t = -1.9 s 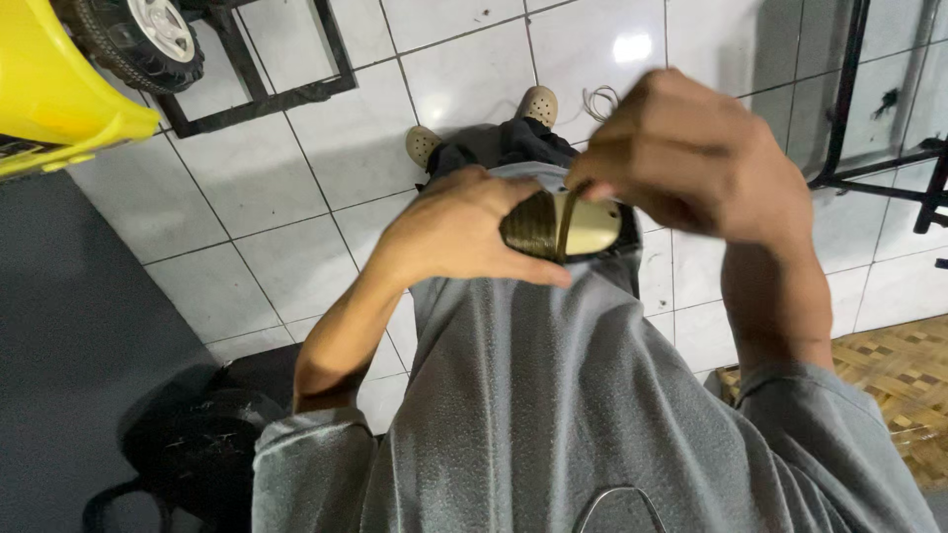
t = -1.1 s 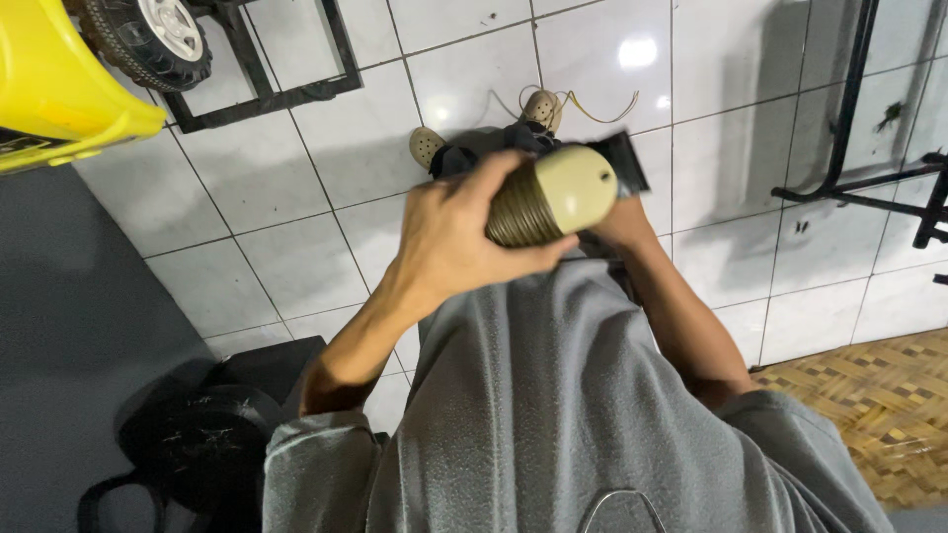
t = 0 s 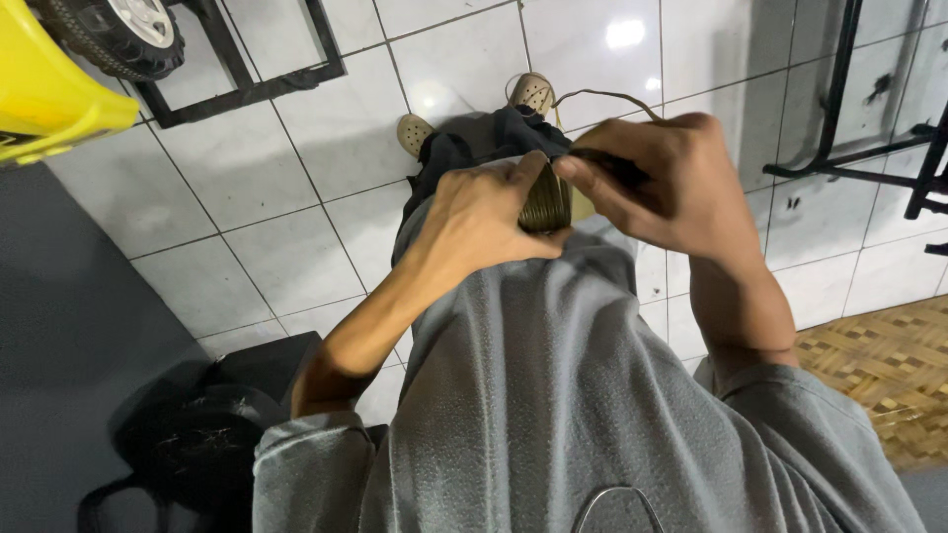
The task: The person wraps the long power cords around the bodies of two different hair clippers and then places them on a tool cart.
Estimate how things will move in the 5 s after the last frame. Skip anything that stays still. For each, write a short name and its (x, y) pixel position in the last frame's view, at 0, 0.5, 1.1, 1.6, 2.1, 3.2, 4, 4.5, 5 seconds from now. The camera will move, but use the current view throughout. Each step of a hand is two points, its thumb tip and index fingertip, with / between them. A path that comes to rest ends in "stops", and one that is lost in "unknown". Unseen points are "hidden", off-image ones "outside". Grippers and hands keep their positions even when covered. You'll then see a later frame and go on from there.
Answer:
cream hair clipper with olive cord: (548, 200) (567, 247) (560, 264) (534, 196) (555, 179) (447, 84) (574, 235) (569, 233) (572, 247)
left hand: (562, 234)/(537, 168) (584, 288)/(560, 197) (576, 321)/(552, 216) (566, 240)/(510, 157) (571, 235)/(525, 126) (474, 128)/(460, 93) (542, 264)/(562, 177) (561, 267)/(576, 175) (571, 285)/(562, 175)
right hand: (567, 166)/(580, 161) (550, 102)/(566, 121) (544, 177)/(537, 169) (552, 205)/(558, 158) (600, 202)/(558, 152) (631, 230)/(630, 233) (571, 152)/(580, 153) (579, 181)/(571, 171) (560, 149)/(548, 154)

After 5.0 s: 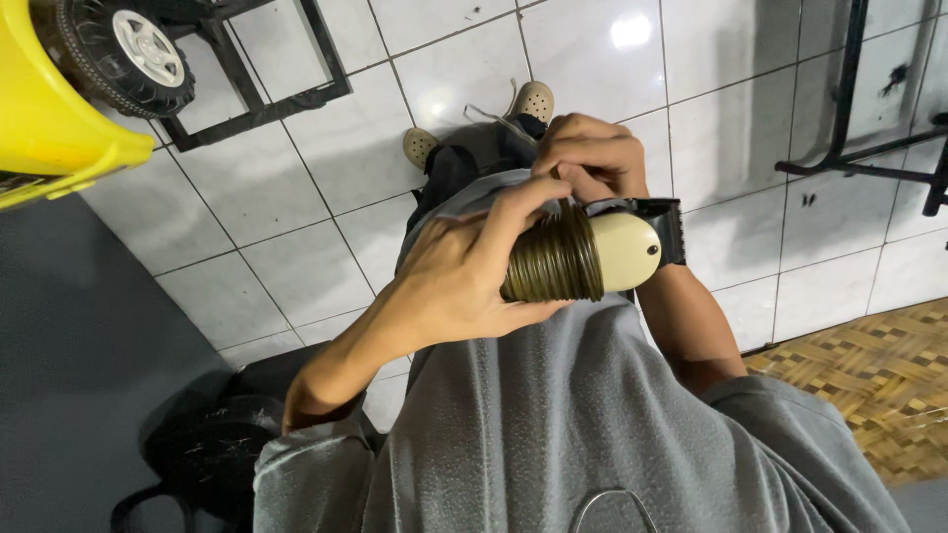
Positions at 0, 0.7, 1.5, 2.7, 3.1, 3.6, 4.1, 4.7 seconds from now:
cream hair clipper with olive cord: (566, 258) (430, 97) (558, 240) (501, 142) (563, 229) (553, 212) (465, 105) (553, 214)
left hand: (565, 296)/(551, 188) (469, 137)/(401, 60) (547, 276)/(541, 194) (518, 183)/(467, 114) (568, 270)/(540, 188) (570, 278)/(531, 184) (475, 152)/(431, 89) (538, 247)/(542, 173)
right hand: (553, 161)/(541, 166) (609, 265)/(604, 269) (559, 60)/(569, 77) (617, 213)/(608, 216) (555, 130)/(576, 124) (525, 199)/(520, 191) (597, 221)/(596, 219) (573, 123)/(592, 122)

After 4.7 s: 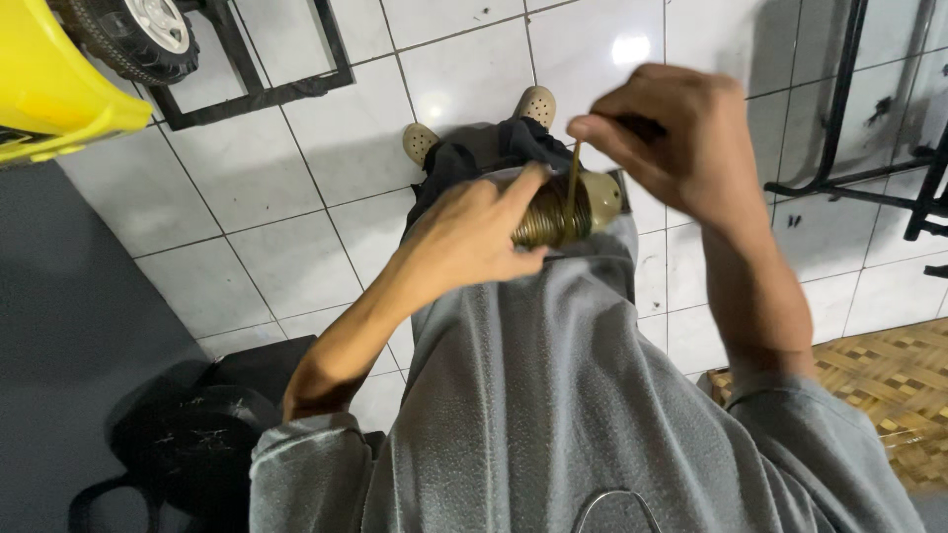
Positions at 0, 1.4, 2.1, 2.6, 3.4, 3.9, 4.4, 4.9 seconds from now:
cream hair clipper with olive cord: (555, 210) (474, 101) (450, 75) (550, 187) (556, 252) (568, 100) (532, 141) (498, 128)
left hand: (539, 243)/(546, 169) (481, 143)/(438, 65) (462, 110)/(440, 85) (540, 223)/(531, 133) (530, 274)/(563, 201) (566, 215)/(524, 117) (531, 180)/(520, 137) (498, 156)/(505, 134)
right hand: (580, 118)/(598, 120) (605, 248)/(587, 242) (610, 263)/(609, 285) (601, 109)/(608, 146) (571, 235)/(557, 233) (592, 114)/(564, 105) (536, 185)/(556, 172) (557, 168)/(571, 170)

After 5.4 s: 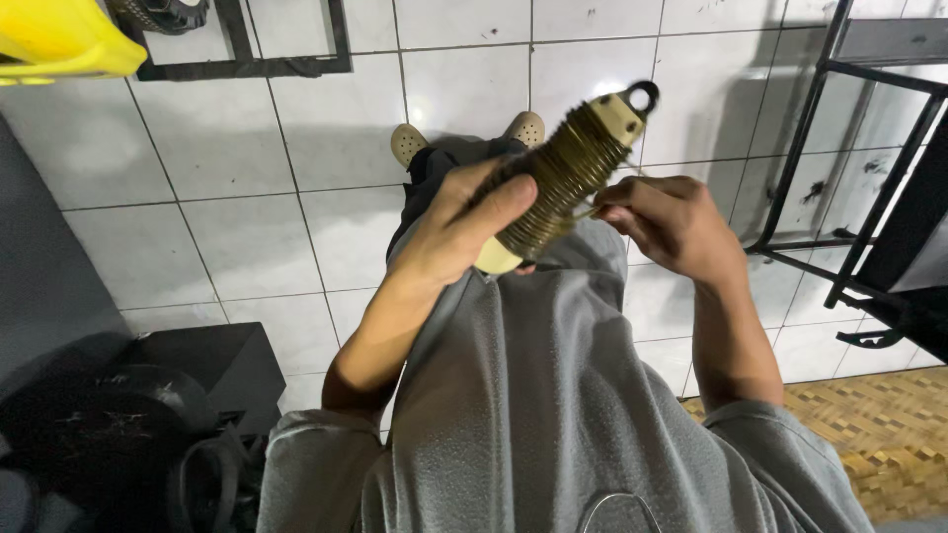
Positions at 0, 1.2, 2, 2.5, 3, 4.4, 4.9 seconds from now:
cream hair clipper with olive cord: (557, 181) (560, 175) (545, 189) (549, 214) (576, 242) (572, 276) (555, 181)
left hand: (524, 191)/(558, 193) (560, 221)/(533, 147) (527, 219)/(540, 187) (529, 209)/(562, 220) (577, 275)/(580, 223) (563, 289)/(556, 265) (546, 194)/(548, 158)
right hand: (611, 217)/(610, 210) (593, 217)/(579, 224) (594, 242)/(593, 252) (601, 211)/(595, 208) (592, 217)/(586, 200) (561, 181)/(558, 168) (600, 230)/(583, 195)

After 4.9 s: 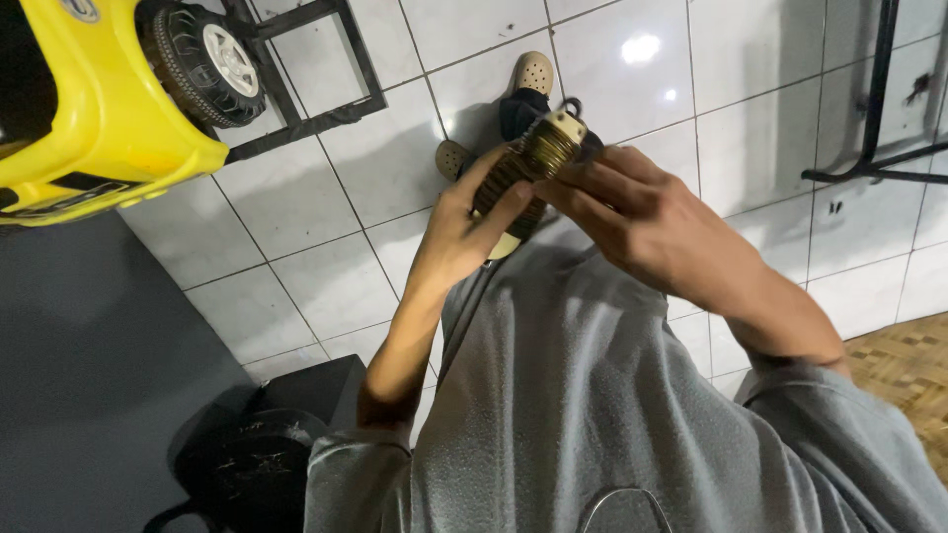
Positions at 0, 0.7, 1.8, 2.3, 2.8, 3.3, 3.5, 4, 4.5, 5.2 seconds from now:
cream hair clipper with olive cord: (527, 178) (521, 164) (496, 185) (451, 141) outside outside outside outside outside outside
left hand: (523, 192)/(522, 153) (496, 173)/(515, 141) (505, 217)/(488, 161) (445, 178)/(424, 134) outside outside outside outside outside outside
right hand: (581, 217)/(553, 187) (567, 136)/(588, 162) (517, 193)/(519, 177) (456, 167)/(421, 112) outside outside outside outside outside outside

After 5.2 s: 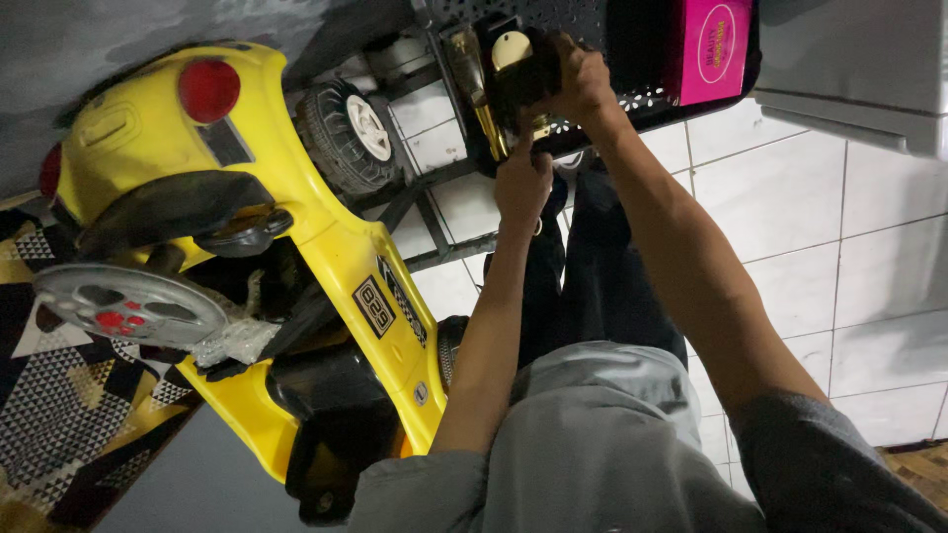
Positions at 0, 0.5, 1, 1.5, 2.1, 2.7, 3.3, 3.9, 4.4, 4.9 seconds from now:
white charger with cable: (560, 166) (564, 183) (568, 203) (623, 238) (670, 381) (637, 375) (435, 378) (501, 468) (672, 418) (858, 474)
pink box: (714, 47) (714, 47) outside outside stops
left hand: (541, 153)/(520, 105) (540, 149)/(515, 100) (590, 193)/(572, 156) (629, 237)/(619, 216) (653, 320)/(638, 276) (609, 323)/(599, 266) (461, 419)/(419, 343) outside/(480, 514) (701, 528)/(691, 460) (780, 383)/(777, 324)
right hand: (517, 104)/(543, 33) (520, 112)/(525, 44) (692, 37)/outside (638, 186)/(612, 152) (652, 327)/(629, 295) (674, 362)/(655, 338) (749, 318)/(779, 257) (769, 279)/(759, 295) (724, 297)/(750, 236) (812, 432)/(824, 422)

